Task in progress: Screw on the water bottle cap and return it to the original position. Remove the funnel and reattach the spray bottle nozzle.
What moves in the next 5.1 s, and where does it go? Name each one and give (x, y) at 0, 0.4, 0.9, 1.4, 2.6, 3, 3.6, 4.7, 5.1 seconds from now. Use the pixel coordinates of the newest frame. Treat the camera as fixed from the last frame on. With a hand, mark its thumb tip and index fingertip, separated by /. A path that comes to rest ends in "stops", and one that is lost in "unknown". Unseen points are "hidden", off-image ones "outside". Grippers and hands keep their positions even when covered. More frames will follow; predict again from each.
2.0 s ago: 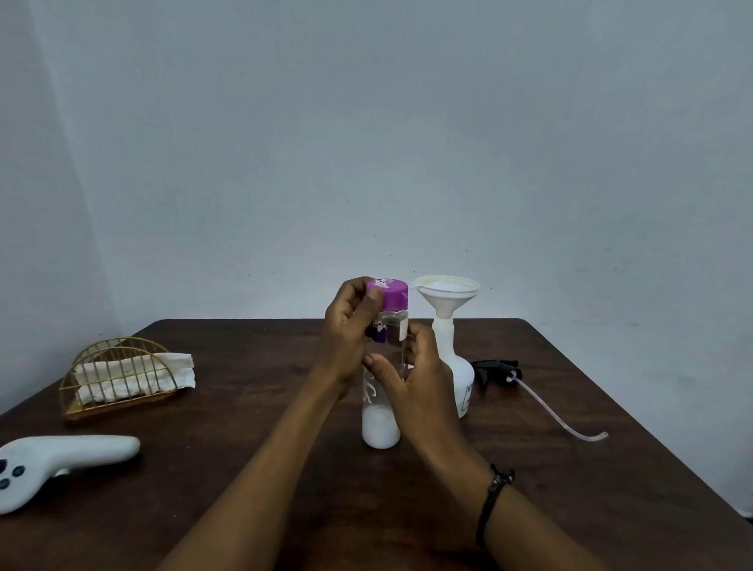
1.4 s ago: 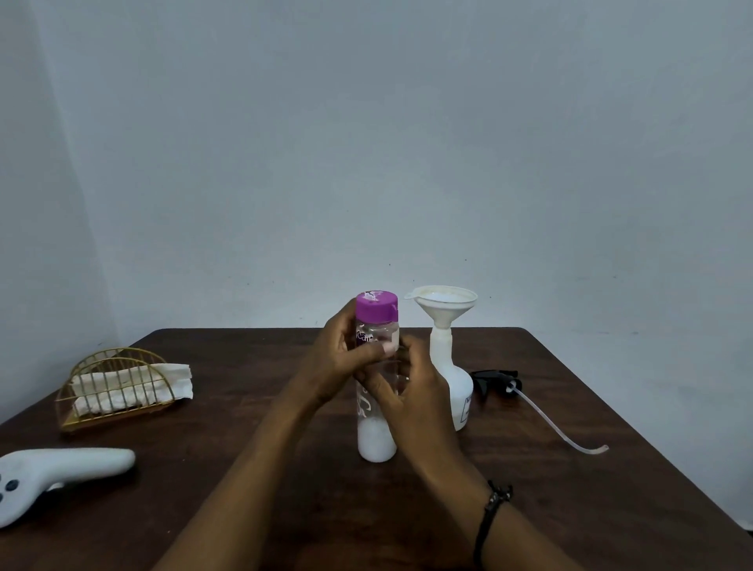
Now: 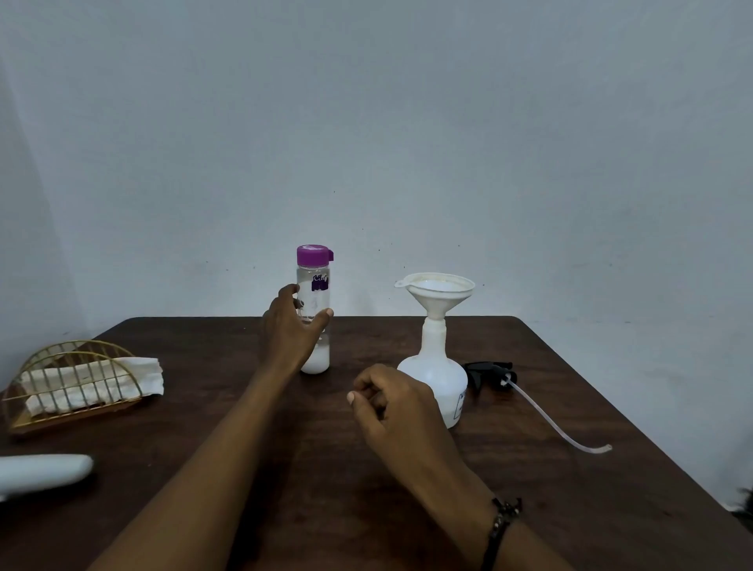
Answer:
white plastic funnel: (438, 292) (438, 292) (438, 292) (438, 292) (433, 269) (411, 245) (381, 313) (362, 334) (354, 342)
left hand: (331, 309)/(300, 289) (334, 313)/(299, 295) (321, 266)/(314, 270) (406, 257)/(385, 290) (394, 258)/(395, 267) (372, 241)/(377, 250) (365, 296)/(369, 300) (379, 295)/(388, 328) (459, 353)/(434, 341)
right hand: (349, 390)/(353, 393) (354, 387)/(358, 391) (420, 340)/(423, 336) (437, 335)/(470, 301) (429, 351)/(437, 325) (431, 352)/(442, 322) (432, 353)/(439, 323) (468, 325)/(474, 313) (486, 379)/(495, 364)

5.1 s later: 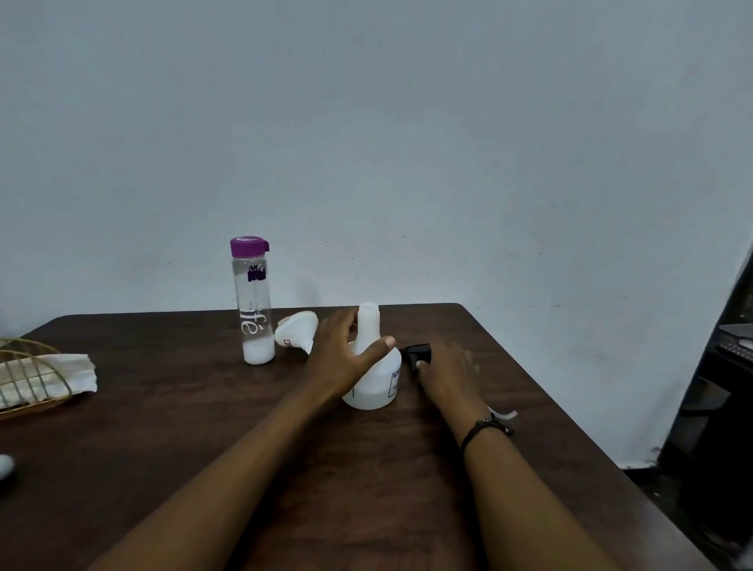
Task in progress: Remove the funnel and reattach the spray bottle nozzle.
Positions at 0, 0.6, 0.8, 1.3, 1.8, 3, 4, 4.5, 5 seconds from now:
black spray nozzle with tube: (419, 354) (415, 270) (444, 228) (457, 191) (456, 222) (356, 283) stops
left hand: (390, 336)/(370, 326) (385, 341)/(368, 337) (384, 341)/(368, 339) (385, 342)/(366, 338) (384, 342)/(367, 334) (378, 331)/(366, 346) (374, 332)/(371, 343) (377, 331)/(369, 350) (375, 331)/(363, 348)
right hand: (421, 360)/(430, 346) (429, 286)/(436, 258) (442, 241)/(452, 216) (437, 205)/(453, 190) (439, 228)/(458, 217) (360, 306)/(367, 300) (351, 305)/(370, 303) (359, 305)/(353, 306) (365, 303)/(360, 307)

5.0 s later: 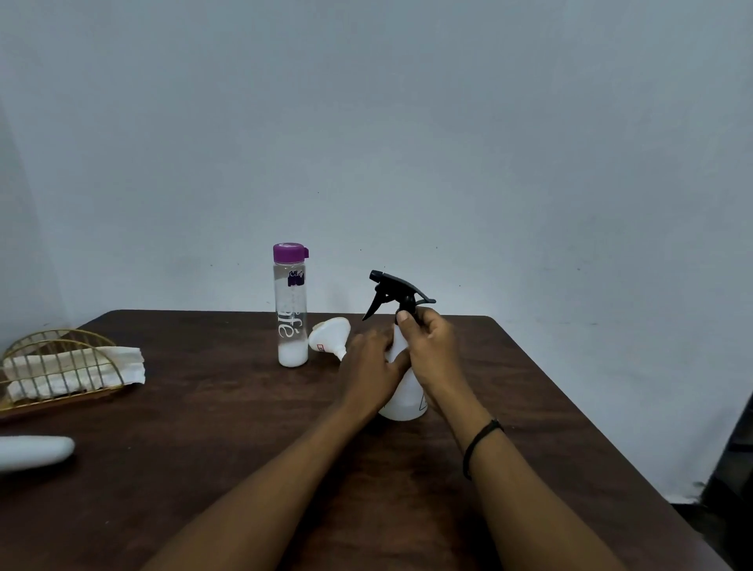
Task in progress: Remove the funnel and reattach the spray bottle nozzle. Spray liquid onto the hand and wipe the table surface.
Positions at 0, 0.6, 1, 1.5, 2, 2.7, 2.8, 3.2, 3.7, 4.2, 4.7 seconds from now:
white spray bottle: (402, 380) (397, 381) (404, 390) (411, 403) (537, 424) (540, 447) (535, 459) (518, 456) (443, 425) (432, 425) (431, 423)
black spray nozzle with tube: (398, 292) (393, 291) (404, 296) (407, 303) (437, 327) (419, 366) (413, 376) (405, 374) (428, 313) (440, 316) (437, 317)
left hand: (411, 340)/(398, 357) (402, 336)/(397, 360) (414, 348)/(413, 353) (398, 369)/(412, 360) (336, 365)/(341, 358) (334, 370)/(340, 367) (335, 373)/(340, 368) (339, 370)/(344, 364) (350, 356)/(347, 352) (358, 344)/(323, 291) (364, 346)/(325, 287)
right hand: (401, 312)/(396, 315) (396, 314)/(391, 312) (381, 316)/(388, 311) (384, 337)/(375, 323) (435, 367)/(435, 375) (417, 398)/(432, 414) (409, 406)/(420, 416) (400, 402)/(400, 397) (399, 335)/(399, 333) (411, 327)/(416, 324) (412, 335)/(436, 295)

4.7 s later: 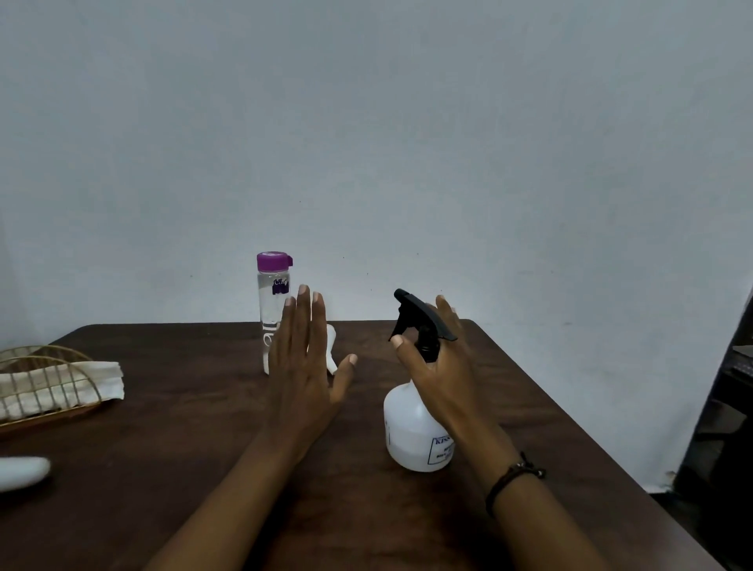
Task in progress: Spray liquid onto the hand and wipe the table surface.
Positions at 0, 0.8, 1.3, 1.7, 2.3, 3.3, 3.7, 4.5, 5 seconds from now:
white spray bottle: (419, 424) (417, 425) (485, 428) (527, 436) (535, 441) (464, 415) (432, 391) (429, 380) (429, 380)
black spray nozzle with tube: (421, 320) (419, 320) (395, 346) (406, 376) (406, 385) (400, 326) (430, 299) stops
left hand: (351, 351)/(311, 295) (347, 357)/(316, 293) (341, 359)/(313, 297) (319, 369)/(304, 303) (324, 371)/(311, 309) (330, 376)/(316, 322) (334, 376)/(319, 329) (324, 359)/(325, 362) (233, 346)/(241, 344)
right hand: (398, 338)/(419, 300) (386, 345)/(391, 326) (386, 381)/(380, 361) (413, 412)/(432, 418) (414, 422)/(431, 434) (391, 368)/(368, 333) (406, 325)/(404, 324) (362, 353)/(373, 353) (231, 311)/(233, 321)

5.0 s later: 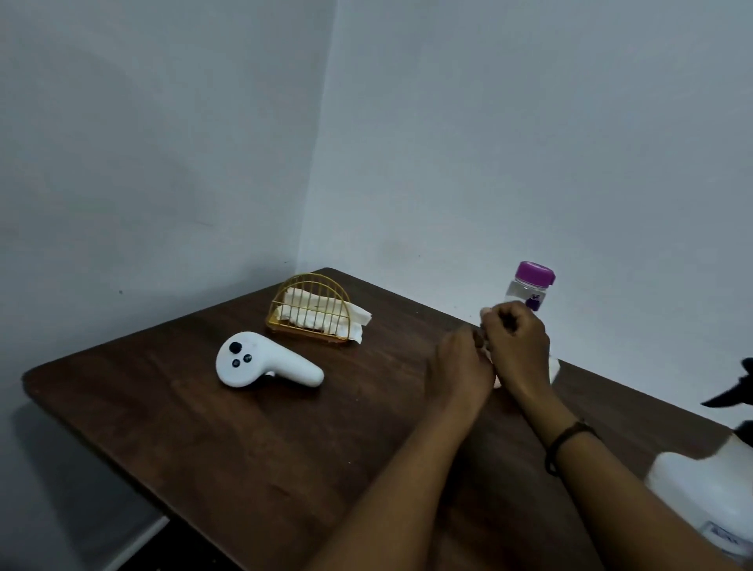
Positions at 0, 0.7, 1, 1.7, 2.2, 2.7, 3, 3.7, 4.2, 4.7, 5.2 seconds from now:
white paper tissue: (329, 305) (340, 301) (375, 291) (521, 452) (556, 459) (519, 488) (556, 458) (527, 463) (592, 503) (656, 553) outside
right hand: (487, 310)/(485, 320) (367, 315)/(359, 305) (406, 297)/(412, 297) (556, 508)/(536, 492) (551, 488)/(533, 463) (519, 537)/(497, 509) (551, 480)/(532, 459) (521, 484)/(499, 467) (578, 529)/(555, 487) (668, 531)/(641, 512) outside

